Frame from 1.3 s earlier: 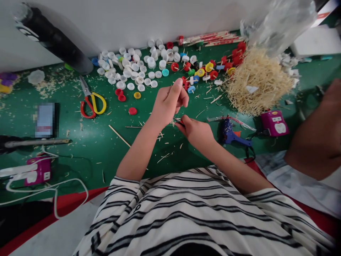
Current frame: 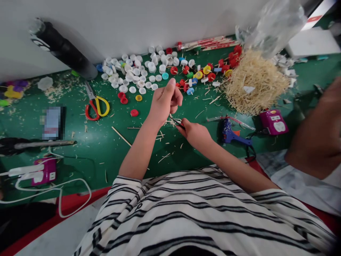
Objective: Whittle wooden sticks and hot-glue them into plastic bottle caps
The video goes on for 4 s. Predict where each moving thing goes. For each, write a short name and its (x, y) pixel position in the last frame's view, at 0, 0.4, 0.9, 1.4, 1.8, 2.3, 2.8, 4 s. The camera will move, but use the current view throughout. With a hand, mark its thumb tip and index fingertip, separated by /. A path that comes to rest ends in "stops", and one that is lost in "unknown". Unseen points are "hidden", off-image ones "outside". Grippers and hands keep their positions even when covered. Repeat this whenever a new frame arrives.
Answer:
red and black utility knife: (181, 125) (182, 130) (183, 131) (182, 132) (183, 133) (183, 133) (184, 134) (217, 118)
thin wooden stick: (168, 107) (166, 107) (165, 108) (167, 110) (166, 112) (168, 113) (168, 112) (173, 113)
left hand: (173, 72)/(179, 104) (165, 69)/(174, 102) (167, 75)/(175, 104) (166, 79)/(176, 108) (163, 85)/(175, 108) (167, 87)/(178, 110) (165, 88)/(177, 110) (179, 88)/(183, 114)
right hand: (177, 127)/(183, 127) (179, 132)/(185, 131) (181, 133)/(186, 132) (181, 134)/(185, 133) (182, 135)/(186, 134) (183, 135)/(186, 135) (184, 137)/(188, 136) (218, 122)/(219, 120)

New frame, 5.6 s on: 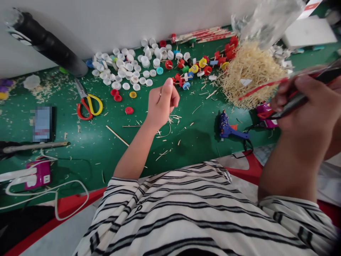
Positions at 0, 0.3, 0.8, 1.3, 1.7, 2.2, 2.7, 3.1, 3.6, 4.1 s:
red and black utility knife: (298, 100) (290, 105) (258, 104) (259, 101) (259, 101) (266, 103) (244, 144) (206, 133) (230, 119) (253, 99)
thin wooden stick: (165, 105) (165, 104) (184, 116) (183, 116) (183, 116) (181, 115) (180, 110) (179, 109) (178, 109) (181, 110)
clear and red plastic wrapper: (272, 84) (259, 94) (228, 104) (233, 104) (236, 103) (237, 106) (222, 117) (203, 118) (212, 104) (222, 105)
left hand: (164, 83)/(176, 107) (167, 82)/(176, 108) (214, 120)/(204, 119) (212, 121)/(203, 127) (210, 119)/(202, 128) (208, 119)/(201, 125) (208, 112)/(201, 118) (208, 110)/(202, 118) (206, 110)/(203, 115) (207, 114)/(202, 119)
right hand: (295, 85)/(290, 83) (290, 88)/(297, 92) (245, 100)/(245, 105) (247, 100)/(249, 107) (244, 99)/(248, 109) (248, 102)/(252, 107) (213, 134)/(221, 130) (194, 127)/(196, 127) (204, 120)/(211, 107) (218, 104)/(222, 107)

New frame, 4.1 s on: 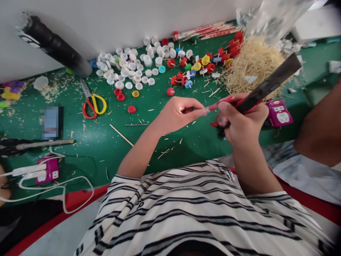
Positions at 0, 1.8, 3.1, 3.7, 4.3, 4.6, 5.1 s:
red and black utility knife: (256, 96) (259, 98) (260, 127) (262, 134) (271, 123) (261, 123) (255, 124)
thin wooden stick: (182, 109) (177, 104) (175, 103) (177, 104) stops
clear and red plastic wrapper: (221, 102) (233, 105) (229, 110) (229, 110) (216, 120) (213, 119) (215, 117)
blue hot glue gun: (224, 129) (224, 129) (224, 129) (236, 129) (243, 118) (239, 117) (236, 118)
left hand: (209, 112)/(204, 117) (194, 104)/(198, 105) (197, 101)/(196, 105) (195, 104)/(198, 106) stops
right hand: (220, 102)/(223, 105) (241, 106)/(242, 108) (250, 134)/(252, 132) (246, 141)/(250, 134) (260, 131)/(257, 133) (252, 126)/(245, 132) (245, 129)/(249, 136)

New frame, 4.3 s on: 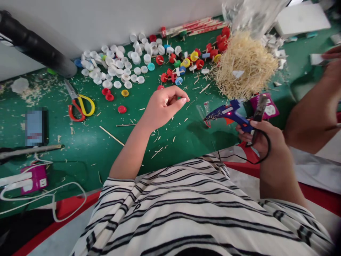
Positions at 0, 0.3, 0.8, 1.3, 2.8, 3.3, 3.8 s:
red and black utility knife: (258, 116) (249, 116) (245, 117) (241, 120) (244, 112) (249, 112) (253, 111)
thin wooden stick: (166, 102) (166, 102) (168, 103) (167, 103) (176, 108) (164, 101) (162, 99)
clear and red plastic wrapper: (205, 115) (202, 115) (204, 112) (204, 112) (199, 87) (193, 80) (191, 72)
blue hot glue gun: (230, 112) (228, 111) (226, 113) (225, 113) (219, 97) (224, 95) (230, 93)
left hand: (184, 101)/(187, 104) (184, 101)/(187, 104) (186, 101)/(188, 105) (186, 101)/(188, 105) (196, 106)/(193, 110) (188, 92)/(184, 101) (183, 91)/(179, 100)
right hand: (248, 124)/(246, 126) (241, 120)/(235, 126) (235, 123)/(240, 129) (231, 126)/(238, 130) (223, 118)/(226, 119) unknown

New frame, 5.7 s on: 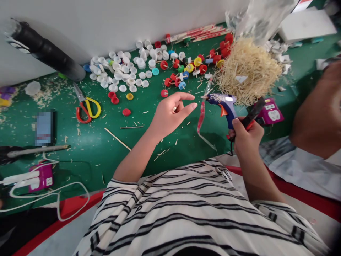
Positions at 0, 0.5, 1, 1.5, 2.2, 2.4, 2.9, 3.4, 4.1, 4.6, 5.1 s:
red and black utility knife: (251, 116) (236, 126) (239, 126) (243, 124) (207, 124) (181, 125) (172, 119) (176, 126) (212, 144) (209, 147) (206, 144)
thin wooden stick: (175, 109) (174, 108) (173, 107) (163, 105) (150, 111) (149, 112) (146, 108) (145, 106) (151, 105) (153, 108) (152, 107)
clear and red plastic wrapper: (201, 117) (196, 129) (192, 134) stops
blue hot glue gun: (225, 104) (221, 118) (220, 119) (219, 120) (214, 119) stops
left hand: (198, 105)/(195, 101) (195, 102)/(193, 104) (194, 102)/(192, 104) (177, 89)/(184, 105) (143, 67)/(168, 100) (137, 63)/(163, 99) (145, 62)/(158, 97) (145, 64)/(161, 100) (161, 73)/(171, 105) stops
right hand: (232, 120)/(234, 122) (226, 129)/(237, 137) (231, 128)/(239, 132) (228, 128)/(232, 130) (205, 128)/(197, 119) (187, 126)/(176, 121) (180, 123)/(165, 119) (183, 129)/(170, 124) (209, 148)/(201, 130) (208, 148)/(204, 147) (207, 144)/(199, 136)

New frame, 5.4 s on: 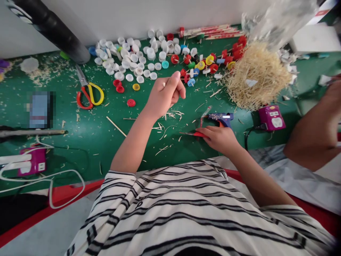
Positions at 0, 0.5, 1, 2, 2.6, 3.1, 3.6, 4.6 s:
red and black utility knife: (197, 134) (211, 129) (208, 133) (208, 131) (209, 131) (210, 130) (209, 128) (207, 128)
clear and red plastic wrapper: (202, 122) (207, 115) (205, 121) (206, 119) (206, 120) (204, 120) (206, 117) (203, 113)
right hand: (203, 134)/(197, 130) (209, 128)/(204, 126) (206, 133)/(204, 132) (212, 134)/(205, 123) (213, 134)/(206, 124) (207, 134)/(209, 123) (205, 131)/(208, 130) (206, 130)/(207, 121)

